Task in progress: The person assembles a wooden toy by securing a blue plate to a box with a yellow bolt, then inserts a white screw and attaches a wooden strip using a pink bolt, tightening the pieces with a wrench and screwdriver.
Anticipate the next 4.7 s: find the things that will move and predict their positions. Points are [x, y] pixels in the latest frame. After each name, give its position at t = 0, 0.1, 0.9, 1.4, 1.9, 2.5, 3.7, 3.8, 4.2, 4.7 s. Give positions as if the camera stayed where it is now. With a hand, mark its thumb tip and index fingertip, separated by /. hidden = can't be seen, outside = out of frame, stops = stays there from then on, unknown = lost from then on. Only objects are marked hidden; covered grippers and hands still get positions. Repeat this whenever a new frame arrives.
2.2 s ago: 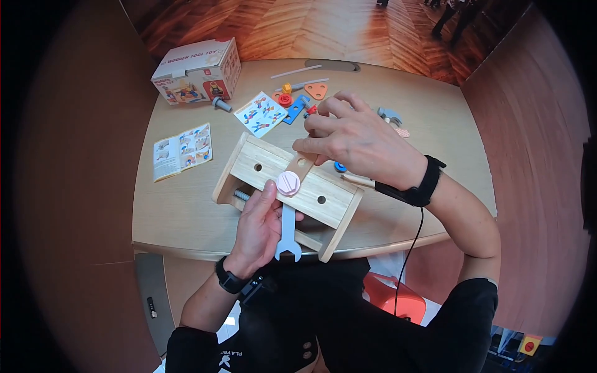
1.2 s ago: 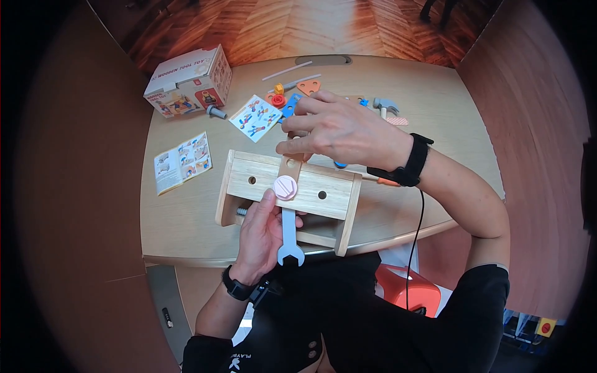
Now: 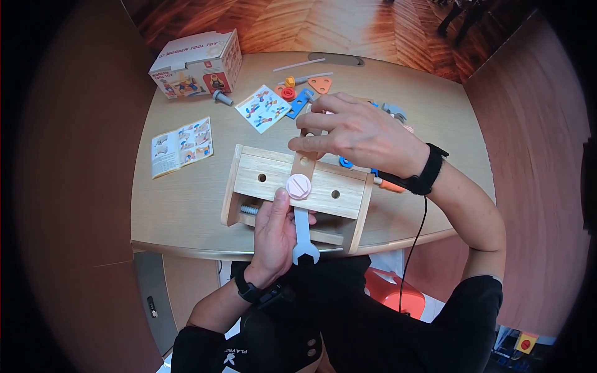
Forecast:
wooden toolbox: [298, 196] [298, 196] [296, 195] [289, 197] [282, 197] [283, 196] [286, 185] [290, 186] [286, 185] [280, 184]
gray toy wrench: [302, 230] [302, 230] [302, 232] [299, 230] [297, 233] [300, 230] [308, 221] [312, 222] stops
orange-handled screwdriver: [382, 184] [382, 184] [382, 183] [416, 179] [298, 194] [296, 190] [343, 222] [349, 225] [369, 232] [359, 224]
wooden strip with holes: [305, 159] [305, 158] [299, 144] [299, 146] [297, 146] [297, 145] [300, 137] [309, 137] [321, 138] [311, 136]
pink slotted bolt: [298, 186] [298, 187] [292, 188] [294, 187] [295, 187] [261, 195] [300, 191] [308, 193] [323, 194] [315, 191]
left hand: [276, 189]/[305, 189] [275, 190]/[305, 190] [271, 194]/[297, 193] [271, 193]/[296, 194] [275, 194]/[297, 192] [274, 193]/[303, 195] [290, 205]/[309, 190] [295, 206]/[311, 189] [303, 207]/[309, 186] [300, 207]/[303, 186]
right hand: [323, 149]/[307, 144] [322, 149]/[306, 144] [393, 194]/[399, 184] [444, 190]/[443, 166] [353, 211]/[312, 182] [331, 209]/[324, 183] [401, 255]/[361, 221] [401, 260]/[373, 225] [381, 267]/[384, 222] [381, 255]/[372, 214]

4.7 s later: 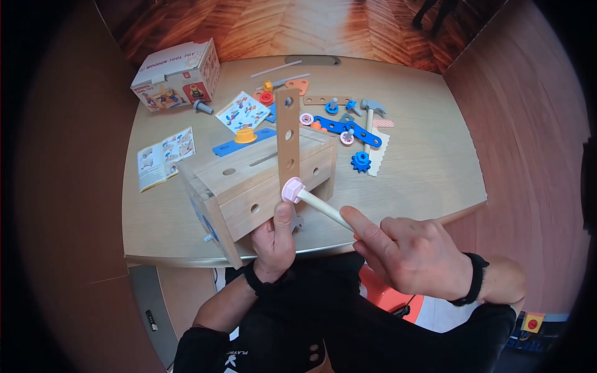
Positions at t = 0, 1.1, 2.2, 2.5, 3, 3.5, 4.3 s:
wooden toolbox: [261, 186] [271, 190] stops
orange-handled screwdriver: [340, 219] [352, 222] [333, 160] [330, 163] [324, 161] [278, 180] [296, 165]
wooden strip with holes: [288, 137] [267, 139] [280, 142] stops
pink slotted bolt: [293, 190] [278, 185] [275, 188] [275, 188] [270, 189] [250, 197] [283, 184]
left hand: [282, 208]/[284, 187] [266, 204]/[282, 189] [267, 195]/[294, 190] [269, 196]/[292, 189] [269, 196]/[292, 190] [266, 195]/[295, 192] [266, 193]/[289, 186]
right hand: [366, 248]/[351, 207] [368, 235]/[363, 213] [344, 150]/[343, 141] [348, 170]/[342, 154] [356, 162]/[335, 156] [314, 196]/[283, 178] [320, 177]/[295, 159]

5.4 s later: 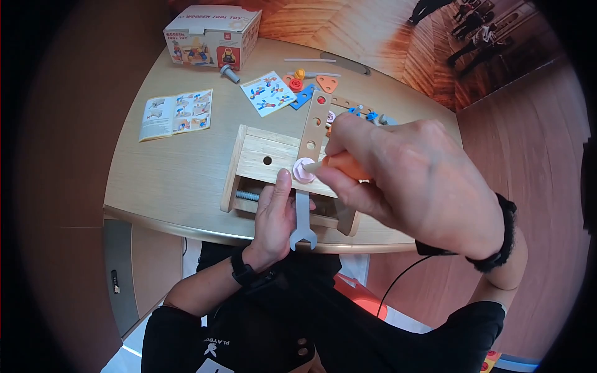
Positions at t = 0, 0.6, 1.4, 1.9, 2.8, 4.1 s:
wooden toolbox: [291, 179] [299, 178] [320, 180] [304, 180] [299, 190] [300, 191]
gray toy wrench: [302, 214] [291, 223] [332, 245] [375, 195] [380, 161] [359, 180]
orange-handled screwdriver: [331, 165] [418, 183] [399, 183] [399, 183] [399, 183] hidden
wooden strip with holes: [315, 130] [315, 131] [332, 133] [314, 129] [300, 137] [297, 133]
pink slotted bolt: [304, 170] [304, 169] [318, 170] [305, 169] [301, 181] [302, 174]
left hand: [279, 170]/[305, 177] [292, 191]/[293, 187] [327, 250]/[329, 233] [248, 180]/[233, 143] [231, 217]/[216, 148] [292, 125]/[288, 135]
right hand: [345, 174]/[363, 151] [421, 188]/[430, 192] [339, 272]/[347, 247] [371, 200]/[357, 188] [366, 179]/[364, 172] [367, 195]/[376, 171]

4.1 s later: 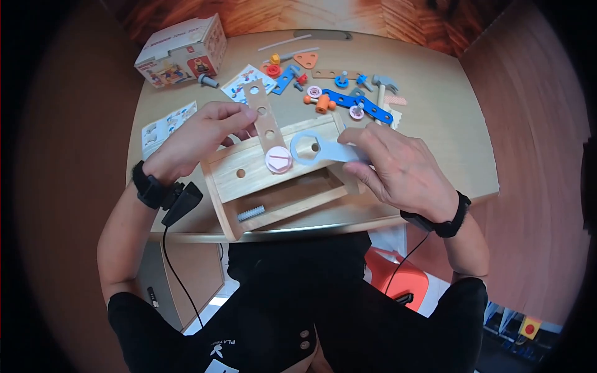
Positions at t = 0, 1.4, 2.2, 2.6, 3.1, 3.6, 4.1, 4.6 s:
wooden toolbox: [280, 177] [267, 179] [277, 182] [278, 181] [281, 182] stops
gray toy wrench: [336, 151] [295, 163] [309, 172] [301, 152] [310, 159] [308, 154] [306, 164] [314, 166]
wooden strip with holes: [265, 119] [253, 124] [264, 126] [263, 126] [271, 126] stops
pink slotted bolt: [278, 159] [260, 164] [276, 175] [273, 165] [282, 170] [282, 169] [278, 164] [284, 166]
left hand: [254, 113]/[258, 124] [249, 117]/[256, 126] [259, 120]/[258, 128] [261, 121]/[261, 126] [269, 121]/[262, 123] [274, 125]/[269, 129] [269, 121]/[266, 123] [266, 158]/[255, 128]
right hand: [350, 165]/[353, 137] [318, 174]/[303, 152] [333, 179]/[314, 161] [338, 142]/[304, 132] [329, 171]/[303, 145] [321, 166]/[306, 138] [316, 177]/[306, 144] [319, 180]/[307, 147]

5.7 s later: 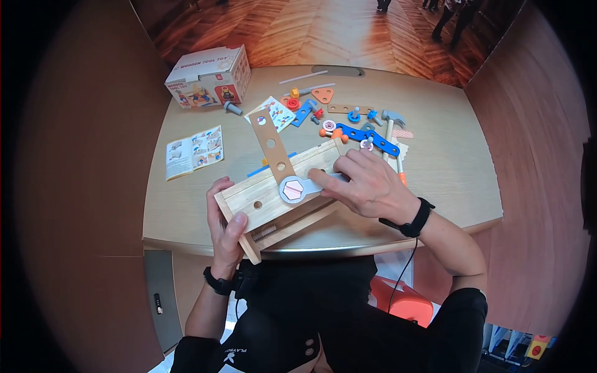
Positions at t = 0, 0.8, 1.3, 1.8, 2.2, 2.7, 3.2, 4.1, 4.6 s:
wooden toolbox: [280, 199] [280, 192] [263, 184] [264, 188] [286, 186] [293, 181] [300, 183] [313, 184] [311, 188]
gray toy wrench: [317, 185] [318, 186] [362, 174] [320, 194] [333, 170] [363, 152] [368, 134] [390, 180] [406, 153]
wooden strip with holes: [272, 147] [267, 144] [278, 151] [310, 156] [315, 145] [314, 128] [302, 128] [318, 132] [314, 130]
pink slotted bolt: [293, 189] [290, 182] [293, 193] [309, 192] hidden hidden hidden hidden hidden
left hand: [242, 218]/[231, 183] [243, 210]/[233, 185] [255, 231]/[218, 199] [292, 245]/[265, 235] [305, 256]/[318, 253] [266, 194]/[247, 135] [248, 238]/[239, 173] [275, 220]/[253, 178] [285, 169]/[277, 121]
right hand: [332, 189]/[316, 173] [324, 200]/[309, 177] [334, 200]/[342, 175] [294, 217]/[299, 188] [313, 191]/[311, 172] [342, 173]/[344, 154] [356, 148]/[347, 144] [377, 187]/[369, 178] [390, 164]/[382, 149]

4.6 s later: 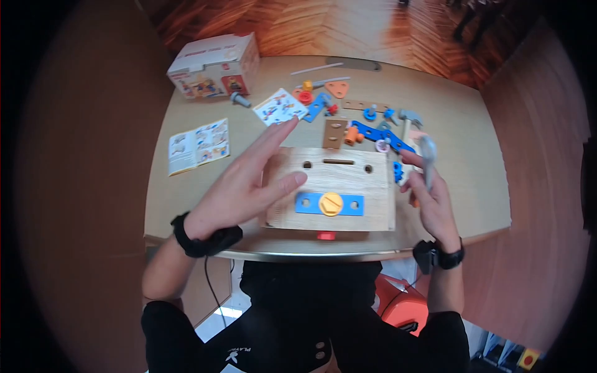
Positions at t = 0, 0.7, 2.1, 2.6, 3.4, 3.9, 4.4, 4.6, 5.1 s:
gray toy wrench: [428, 163] [406, 200] stops
wooden strip with holes: [334, 134] [321, 137] stops
dark blue rounded strip: [368, 131] [368, 131] [368, 131] [368, 131] [375, 122] [318, 165] [321, 131] stops
blue-headed bolt: [370, 113] [370, 113] [370, 113] [374, 120] [377, 123] stops
left hand: [300, 178]/[291, 121] [314, 141]/[312, 140] [285, 219]/[288, 182] [248, 186]/[253, 163] [234, 189]/[237, 163] [309, 177]/[309, 135] [310, 138]/[310, 116] [310, 137]/[314, 116] [311, 136]/[314, 118]
right hand: [411, 173]/[403, 156] [413, 210]/[410, 193] [387, 119]/[385, 102] [377, 117]/[372, 108] [374, 127]/[377, 120] [346, 177]/[342, 159] [352, 141]/[342, 115] [359, 133]/[349, 114] [396, 151]/[392, 135]

